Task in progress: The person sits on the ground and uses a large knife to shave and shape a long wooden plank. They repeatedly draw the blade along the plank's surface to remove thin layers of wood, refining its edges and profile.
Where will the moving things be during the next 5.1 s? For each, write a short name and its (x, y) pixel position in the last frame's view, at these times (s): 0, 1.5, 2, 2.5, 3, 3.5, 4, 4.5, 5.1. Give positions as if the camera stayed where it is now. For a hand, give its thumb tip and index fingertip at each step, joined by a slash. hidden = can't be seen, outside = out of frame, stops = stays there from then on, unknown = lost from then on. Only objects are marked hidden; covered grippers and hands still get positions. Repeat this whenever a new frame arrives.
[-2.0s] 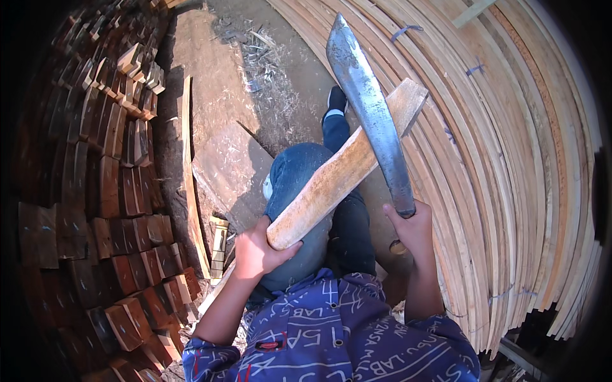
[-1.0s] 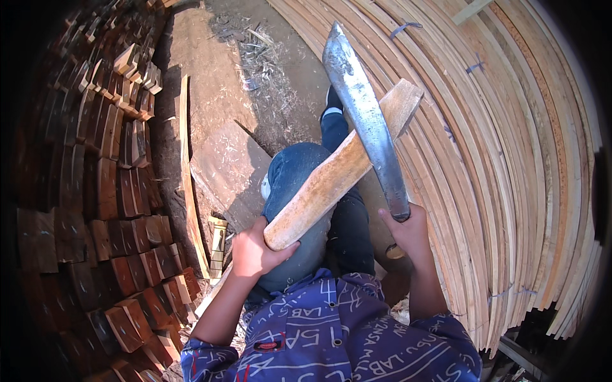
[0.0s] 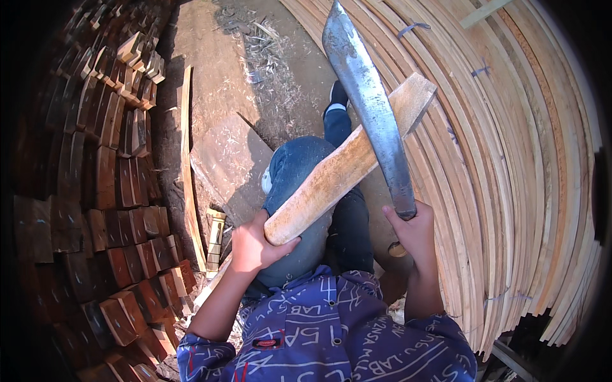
large steel machete: (381, 124) (396, 122) (428, 121) (392, 128) (388, 135) (400, 127) (418, 124) (425, 123) (389, 137)
right hand: (384, 210)/(391, 211) (389, 207)/(395, 208) (394, 211)/(399, 214) (389, 212)/(395, 212) (385, 215)/(394, 216) (397, 214)/(405, 220) (402, 215)/(408, 217) (397, 217)/(403, 217) (391, 223)/(399, 226)

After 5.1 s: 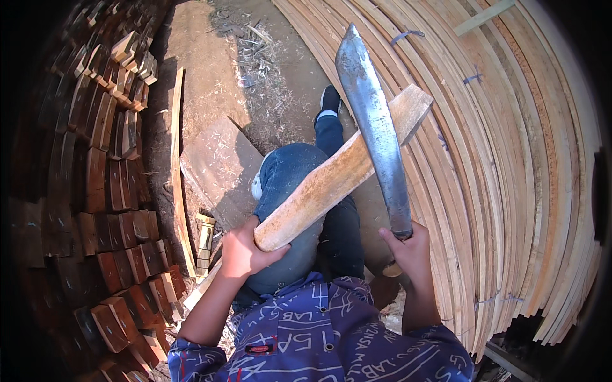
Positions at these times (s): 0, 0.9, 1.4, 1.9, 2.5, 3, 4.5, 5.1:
large steel machete: (382, 143) (404, 130) (395, 130) (412, 122) (382, 131) (424, 123) (361, 142) (422, 125)
right hand: (383, 228)/(391, 231) (385, 225)/(391, 226) (378, 224)/(385, 222) (378, 214)/(382, 218) (377, 216)/(385, 222) (393, 216)/(397, 219) (377, 226)/(386, 226) (386, 219)/(390, 218)

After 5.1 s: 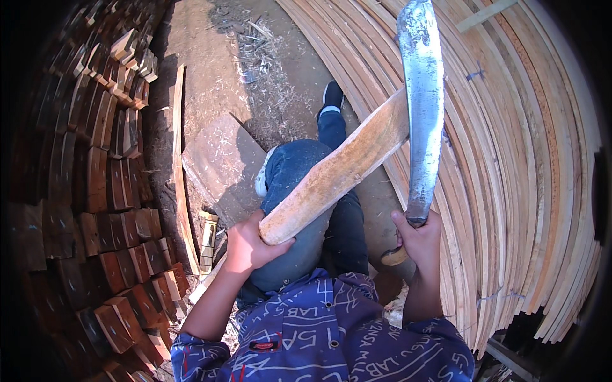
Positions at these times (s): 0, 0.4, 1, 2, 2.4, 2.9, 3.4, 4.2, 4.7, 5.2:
large steel machete: (426, 122) (401, 125) (373, 134) (424, 115) (420, 119) (350, 149) (338, 155) (331, 158) (383, 130) (413, 122)
right hand: (391, 215)/(395, 214) (382, 216)/(389, 216) (373, 217)/(381, 214) (390, 214)/(395, 211) (386, 219)/(391, 216) (373, 230)/(379, 224) (372, 233)/(379, 227) (370, 234)/(379, 230) (380, 220)/(387, 218) (383, 221)/(389, 215)

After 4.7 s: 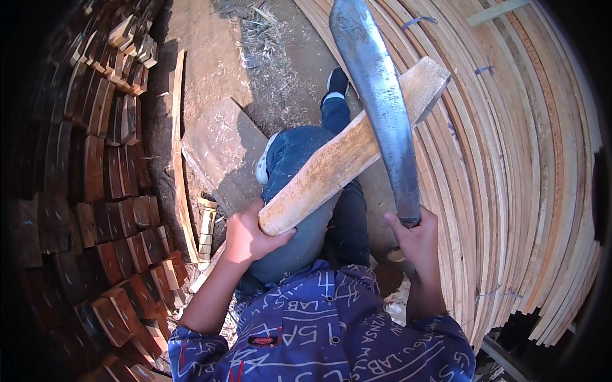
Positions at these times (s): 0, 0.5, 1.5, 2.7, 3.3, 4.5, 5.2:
large steel machete: (392, 119) (423, 113) (336, 152) (346, 115) (366, 87) (366, 98) (353, 112)
long pale wooden plank: (332, 167) (333, 167) (329, 168) (321, 156) stops
right hand: (385, 214)/(392, 211) (388, 214)/(393, 208) (373, 234)/(382, 230) (364, 200)/(372, 196) (364, 189)/(370, 185) (372, 198)/(376, 190) (373, 202)/(378, 197)

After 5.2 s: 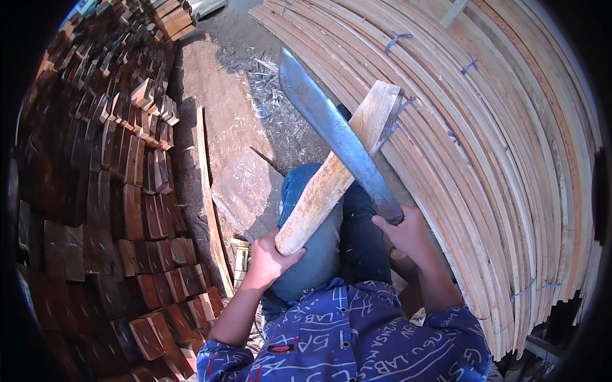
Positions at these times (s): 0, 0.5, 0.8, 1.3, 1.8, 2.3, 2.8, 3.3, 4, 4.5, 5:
large steel machete: (344, 143) (383, 118) (352, 137) (375, 126) (344, 156) (338, 161) (366, 136) (378, 136) (313, 187) (329, 151) (350, 136)
long pale wooden plank: (327, 184) (332, 188) (329, 188) (332, 189) (330, 190) (330, 191) (329, 190) (329, 190) (327, 188) (325, 185) (334, 195)
right hand: (375, 218)/(381, 213) (380, 212)/(386, 210) (380, 219)/(387, 218) (377, 218)/(385, 214) (376, 226)/(384, 221) (377, 226)/(385, 225) (384, 222)/(392, 222) (380, 227)/(389, 224) (367, 240)/(376, 236) (369, 224)/(377, 223) (373, 215)/(378, 211)

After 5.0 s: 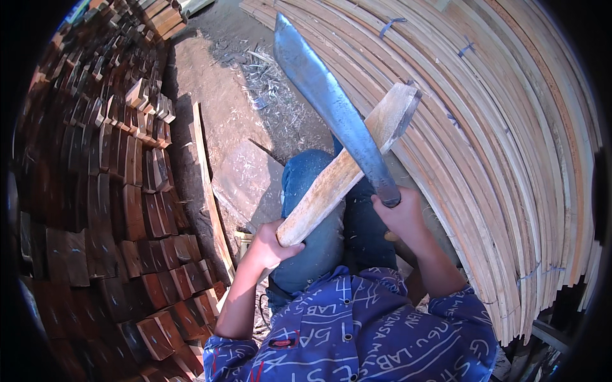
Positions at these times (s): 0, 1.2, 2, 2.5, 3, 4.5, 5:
large steel machete: (346, 122) (354, 132) (323, 162) (326, 160) (369, 125) (366, 134) (414, 118)
left hand: (300, 249)/(293, 231) (299, 246)/(291, 229) (300, 247)/(292, 230) (301, 247)/(292, 231) (301, 246)/(293, 231) (308, 242)/(298, 228) (311, 242)/(295, 226)
right hand: (374, 201)/(379, 197) (379, 208)/(381, 203) (375, 218)/(380, 212) (380, 219)/(385, 214) (380, 214)/(386, 209) (390, 213)/(396, 213) (399, 208)/(405, 212)

